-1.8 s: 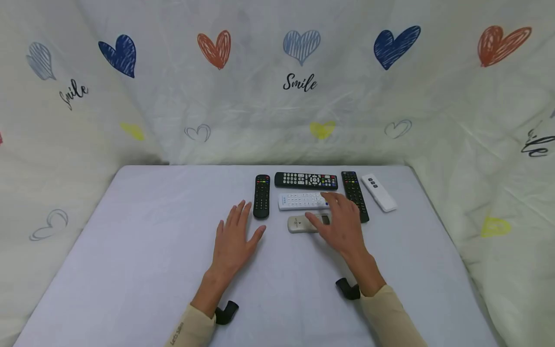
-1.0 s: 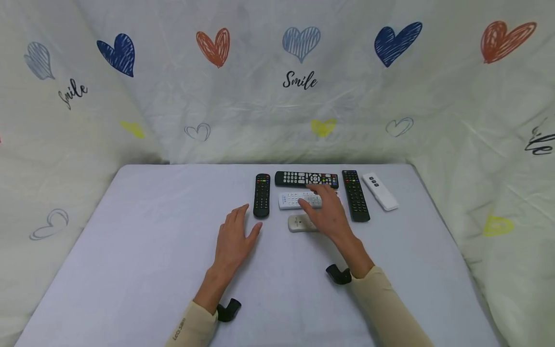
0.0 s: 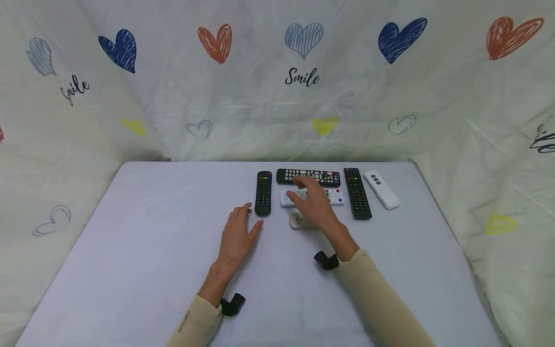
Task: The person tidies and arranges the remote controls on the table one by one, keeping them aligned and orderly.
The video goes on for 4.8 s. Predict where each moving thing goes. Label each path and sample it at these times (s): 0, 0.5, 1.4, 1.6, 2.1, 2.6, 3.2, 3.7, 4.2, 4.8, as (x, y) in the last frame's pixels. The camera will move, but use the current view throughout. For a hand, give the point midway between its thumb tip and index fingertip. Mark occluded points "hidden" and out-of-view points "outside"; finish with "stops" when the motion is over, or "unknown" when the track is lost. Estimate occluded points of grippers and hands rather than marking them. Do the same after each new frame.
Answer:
right hand: (297, 186) (291, 181) (283, 177) (281, 177) (280, 176) (280, 175) (278, 174) (276, 176) (273, 174) (270, 176)

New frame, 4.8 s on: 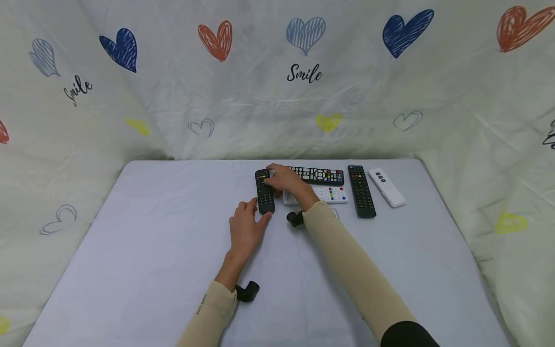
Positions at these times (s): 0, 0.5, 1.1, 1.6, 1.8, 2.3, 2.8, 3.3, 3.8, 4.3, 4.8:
short black remote control: (265, 192) (265, 192) (262, 191) (260, 192) (259, 192) (256, 192) (253, 195) (248, 200) (243, 205) (238, 209) (235, 213)
left hand: (271, 206) (271, 205) (267, 205) (265, 207) (263, 207) (259, 210) (256, 213) (250, 218) (245, 223) (241, 228) (237, 231)
right hand: (272, 174) (272, 175) (270, 173) (270, 173) (269, 174) (267, 174) (263, 177) (259, 183) (253, 186) (249, 190) (245, 193)

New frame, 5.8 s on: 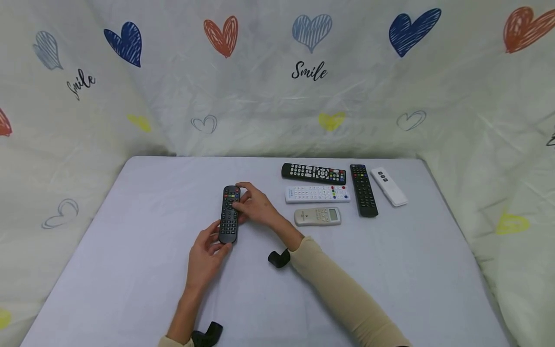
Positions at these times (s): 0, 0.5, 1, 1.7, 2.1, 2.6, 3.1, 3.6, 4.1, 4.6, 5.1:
short black remote control: (230, 214) (224, 217) (222, 220) (216, 224) (211, 225) (206, 228) (202, 230) stops
left hand: (231, 234) (227, 237) (223, 240) (217, 243) (213, 245) (207, 248) (203, 249) (201, 250) (201, 249) (200, 250) (202, 244)
right hand: (241, 195) (236, 198) (233, 202) (227, 206) (223, 207) (218, 209) (214, 210) (213, 212) (214, 213) stops

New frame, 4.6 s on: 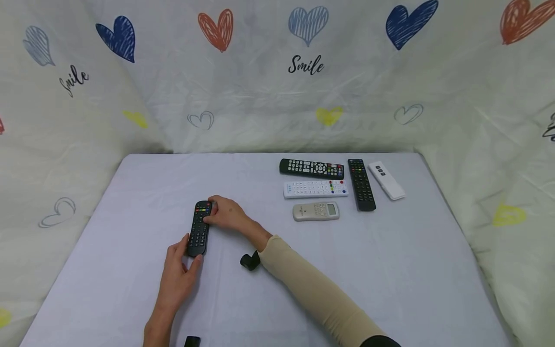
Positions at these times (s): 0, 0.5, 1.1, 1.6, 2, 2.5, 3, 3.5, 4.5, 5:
left hand: (199, 247) (201, 242) (212, 227) (226, 222) (235, 218) (244, 217) (252, 214) (259, 211) (265, 207) (268, 201)
right hand: (213, 209) (216, 208) (228, 202) (242, 193) (255, 187) (273, 180) (286, 176) (297, 175) (309, 175) (314, 174)

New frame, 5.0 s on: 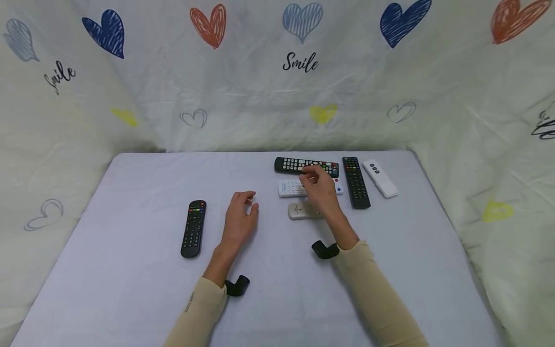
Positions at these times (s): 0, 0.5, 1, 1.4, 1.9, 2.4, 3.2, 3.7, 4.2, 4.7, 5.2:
left hand: (263, 199) (268, 194) (269, 191) (274, 187) (277, 182) (278, 178) (284, 169) (285, 166) (282, 167) (280, 169) (281, 173)
right hand: (309, 173) (315, 172) (317, 172) (321, 173) (328, 172) (334, 171) (340, 169) stops

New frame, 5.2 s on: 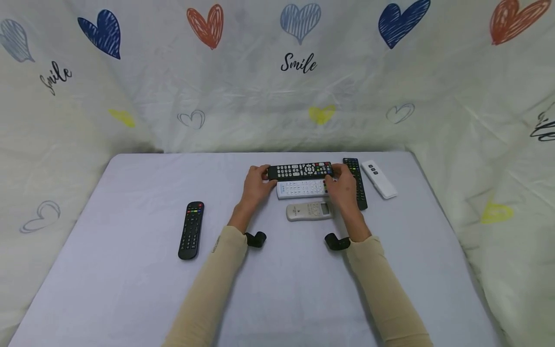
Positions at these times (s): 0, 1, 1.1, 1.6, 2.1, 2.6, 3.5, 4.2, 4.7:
long black remote with white buttons: (300, 171) (294, 169) (294, 169) (293, 173) (289, 179) (282, 183) (277, 188) (270, 195) (263, 200)
left hand: (280, 174) (274, 180) (274, 181) (275, 189) (278, 196) (273, 203) (270, 211) (264, 217) (260, 224)
right hand: (338, 169) (332, 160) (332, 160) (327, 158) (321, 160) (312, 162) (304, 163) (294, 167) (286, 171)

